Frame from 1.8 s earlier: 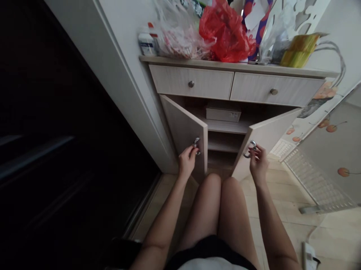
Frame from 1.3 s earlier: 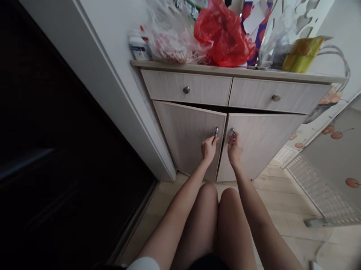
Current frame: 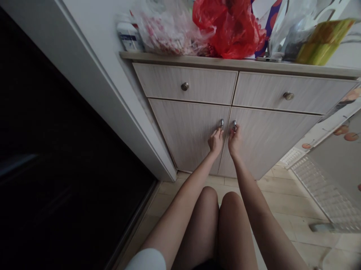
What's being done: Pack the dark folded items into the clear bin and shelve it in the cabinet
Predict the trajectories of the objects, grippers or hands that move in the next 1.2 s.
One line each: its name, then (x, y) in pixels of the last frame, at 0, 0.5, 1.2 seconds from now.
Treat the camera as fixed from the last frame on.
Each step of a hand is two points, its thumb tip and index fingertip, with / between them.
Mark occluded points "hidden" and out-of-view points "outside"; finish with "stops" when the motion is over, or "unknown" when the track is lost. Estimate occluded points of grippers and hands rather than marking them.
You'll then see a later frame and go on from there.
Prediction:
left hand: (222, 131)/(223, 130) (219, 135)/(217, 128) (211, 145)/(214, 138)
right hand: (233, 129)/(234, 124) (230, 134)/(242, 126) (242, 148)/(242, 136)

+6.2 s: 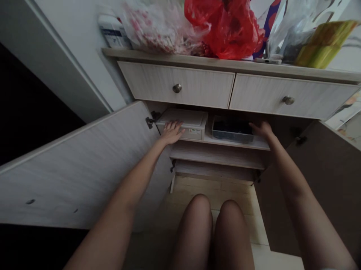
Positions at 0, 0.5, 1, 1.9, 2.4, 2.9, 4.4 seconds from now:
left-hinged light wood cabinet door: (99, 174) (99, 174) (99, 174) (99, 174) (99, 174) (107, 176) (186, 146)
right-hinged light wood cabinet door: (313, 191) (313, 191) (313, 191) (313, 191) (313, 191) hidden (267, 154)
left hand: (183, 129)/(182, 123) (182, 129)/(182, 123) (183, 130)/(182, 123) (183, 130)/(182, 123) (144, 149)/(132, 132) (20, 225)/(50, 194) (219, 139)/(220, 140)

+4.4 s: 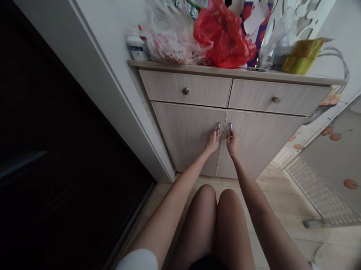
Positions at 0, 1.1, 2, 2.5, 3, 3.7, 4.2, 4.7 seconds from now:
left-hinged light wood cabinet door: (190, 141) (190, 143) (191, 141) (190, 141) (184, 147) (156, 164) (141, 163) (120, 160)
right-hinged light wood cabinet door: (259, 145) (258, 149) (259, 147) (259, 148) (264, 154) (281, 171) (294, 175) (310, 179)
left hand: (219, 134)/(220, 135) (210, 157)/(206, 169) (221, 128)/(219, 132) (218, 133)/(218, 136) (199, 155)/(200, 157) (130, 183)/(130, 181) unknown
right hand: (229, 133)/(227, 134) (220, 162)/(231, 173) (232, 127)/(232, 132) (230, 135)/(228, 137) (250, 161)/(248, 162) (304, 200)/(304, 199) unknown

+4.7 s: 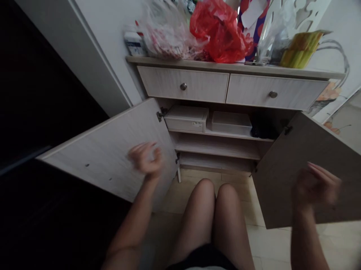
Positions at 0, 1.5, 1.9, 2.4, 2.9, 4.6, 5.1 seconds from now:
clear plastic bin: (231, 124) (220, 177) stops
dark patterned folded umbrella: hidden hidden hidden (257, 127) hidden (218, 169) (218, 169)
navy folded umbrella: hidden hidden hidden hidden (258, 126) (254, 129) (226, 173)
left hand: (156, 151)/(153, 145) (194, 191)/(198, 193) (191, 185)/(190, 174) (191, 185)/(192, 176) stops
right hand: (287, 160)/(287, 154) (246, 193)/(244, 196) (245, 184)/(245, 181) (252, 128)/(253, 130) unknown

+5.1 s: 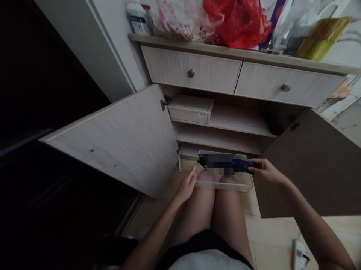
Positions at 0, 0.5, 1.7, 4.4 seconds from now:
white plastic drawer box: (191, 109) (191, 109) (191, 109) (207, 115)
navy folded umbrella: (231, 165) (221, 169) (222, 168) hidden
left hand: (196, 174)/(197, 165) (195, 175)/(196, 165) (195, 172)/(195, 165) (186, 110)/(189, 117)
right hand: (247, 168)/(243, 163) (240, 174)/(235, 168) (266, 129)/(269, 127) (245, 169)/(241, 162)

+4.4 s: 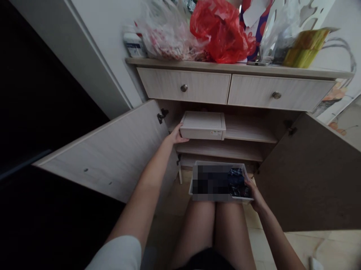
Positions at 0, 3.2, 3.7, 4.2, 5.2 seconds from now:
clear plastic bin: (221, 182) (222, 132) (222, 123) (222, 120) (221, 117)
white plastic drawer box: (203, 125) (222, 128) (222, 120) (222, 117) (221, 116)
left hand: (182, 122)/(186, 128) (203, 135)/(199, 131) (205, 127)/(205, 129) (207, 121)/(207, 121) (194, 138)/(196, 138)
right hand: (245, 179)/(241, 172) (242, 135)/(245, 134) (236, 127)/(239, 129) unknown

